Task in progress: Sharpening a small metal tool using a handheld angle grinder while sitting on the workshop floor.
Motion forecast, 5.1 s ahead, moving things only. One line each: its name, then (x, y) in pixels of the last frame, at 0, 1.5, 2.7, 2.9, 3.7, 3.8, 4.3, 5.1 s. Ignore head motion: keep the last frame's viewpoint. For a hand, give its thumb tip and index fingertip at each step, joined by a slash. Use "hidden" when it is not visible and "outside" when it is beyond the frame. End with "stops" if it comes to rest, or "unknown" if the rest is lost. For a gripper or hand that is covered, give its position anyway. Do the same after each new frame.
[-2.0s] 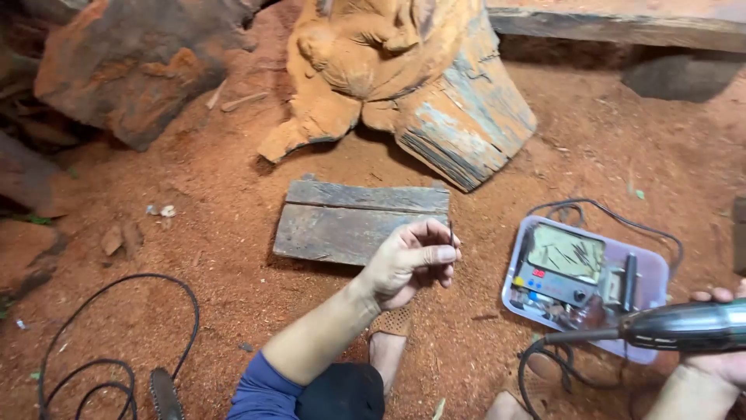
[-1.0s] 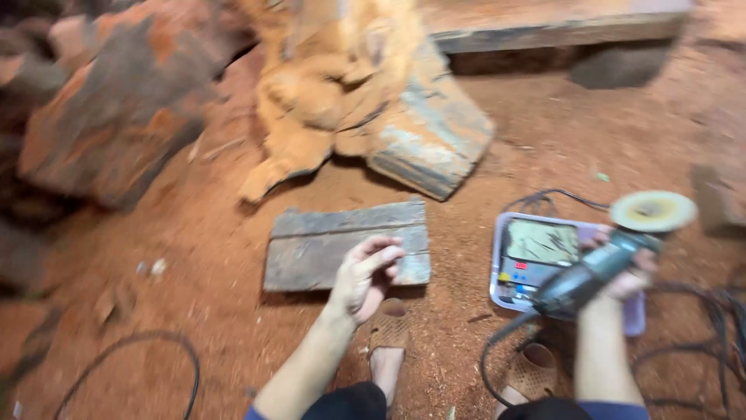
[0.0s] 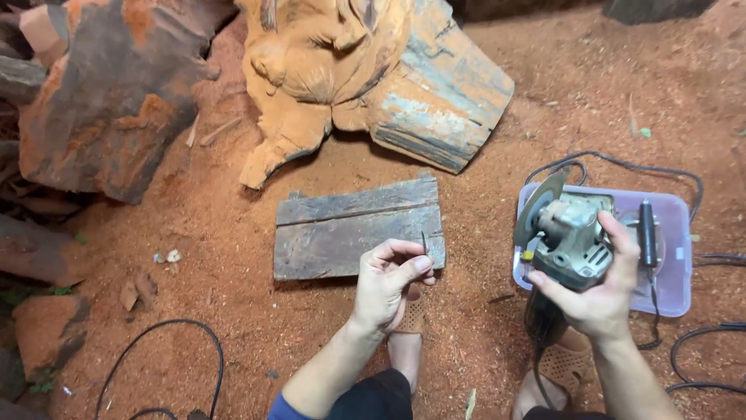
green angle grinder with disc: (564, 251) (538, 266) (533, 267) (536, 267) (681, 273) (705, 278) (629, 246) (575, 239)
thin metal carving bit: (424, 245) (470, 254) (470, 256) (470, 256) (457, 249) (453, 245) (439, 235) (467, 223)
left hand: (424, 265)/(420, 252) (464, 273)/(463, 259) (464, 273)/(468, 261) (463, 271)/(466, 260) (450, 270)/(451, 260) (446, 268)/(444, 257) (436, 262)/(431, 247) (464, 241)/(461, 230)
right hand: (534, 277)/(604, 216) (513, 297)/(567, 244) (512, 299)/(562, 248) (514, 298)/(567, 249) (650, 280)/outside (674, 287)/outside (567, 275)/(709, 208) (545, 272)/(624, 218)

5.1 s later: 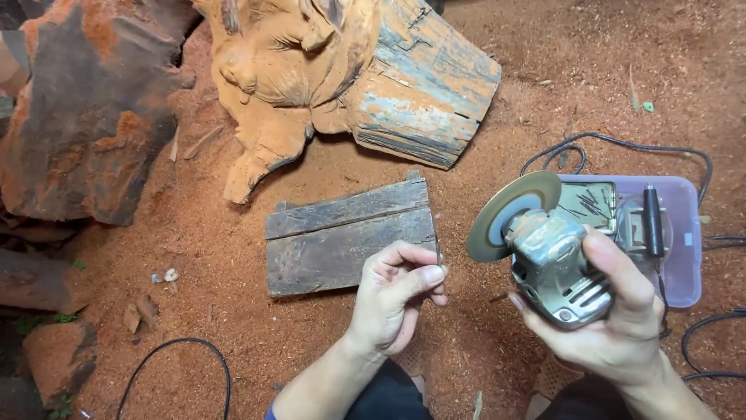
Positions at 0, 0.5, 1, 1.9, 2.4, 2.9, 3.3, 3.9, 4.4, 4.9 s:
green angle grinder with disc: (552, 264) (542, 268) (532, 272) (541, 270) (541, 268) (546, 267) (535, 271) (540, 272) (531, 274) (531, 272)
thin metal carving bit: (438, 253) (446, 257) (450, 264) (445, 259) (445, 258) (444, 256) (444, 256) (446, 258) stops
right hand: (527, 296)/(598, 245) (523, 304)/(579, 256) (516, 306)/(568, 258) (521, 302)/(581, 254) (519, 296)/(580, 252) (526, 300)/(586, 253) (520, 300)/(574, 260) (519, 296)/(581, 258) (516, 304)/(571, 259) (511, 299)/(572, 257)

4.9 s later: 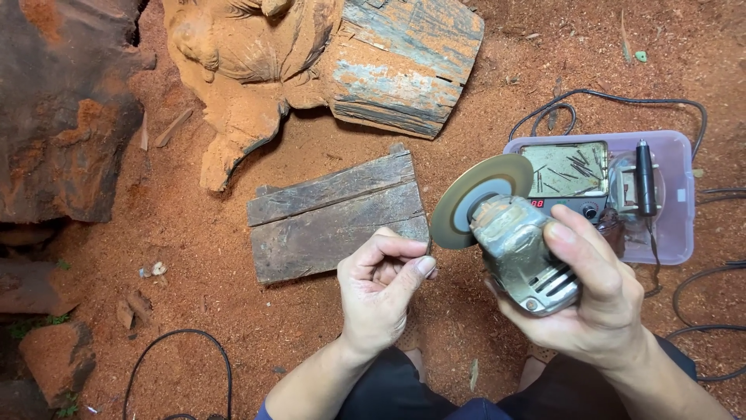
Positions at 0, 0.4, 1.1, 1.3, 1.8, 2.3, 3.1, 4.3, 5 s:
green angle grinder with disc: (519, 252) (524, 250) (523, 251) (523, 253) (518, 251) (527, 247) (523, 247) (539, 238) (513, 248)
right hand: (499, 279)/(560, 234) (503, 279)/(565, 233) (504, 281)/(564, 232) (504, 282)/(561, 234) (501, 281)/(557, 233) (510, 275)/(565, 229) (504, 276)/(561, 230) (514, 272)/(581, 220) (504, 285)/(547, 235)

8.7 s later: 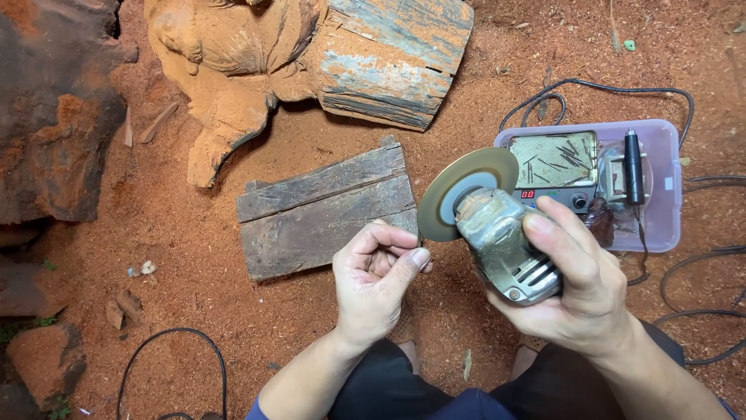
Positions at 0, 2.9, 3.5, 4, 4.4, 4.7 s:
green angle grinder with disc: (505, 243) outside outside outside (602, 334) (553, 266)
short metal carving bit: hidden hidden hidden (459, 207) (384, 301) (382, 278)
left hand: (421, 259)/(412, 243) (549, 187)/(550, 185) (529, 185)/(539, 161) (444, 210)/(444, 208) (383, 316)/(395, 302) (387, 298)/(383, 280)
right hand: (495, 278)/(540, 226) outside outside outside (549, 313)/(715, 288) (513, 291)/(621, 236)

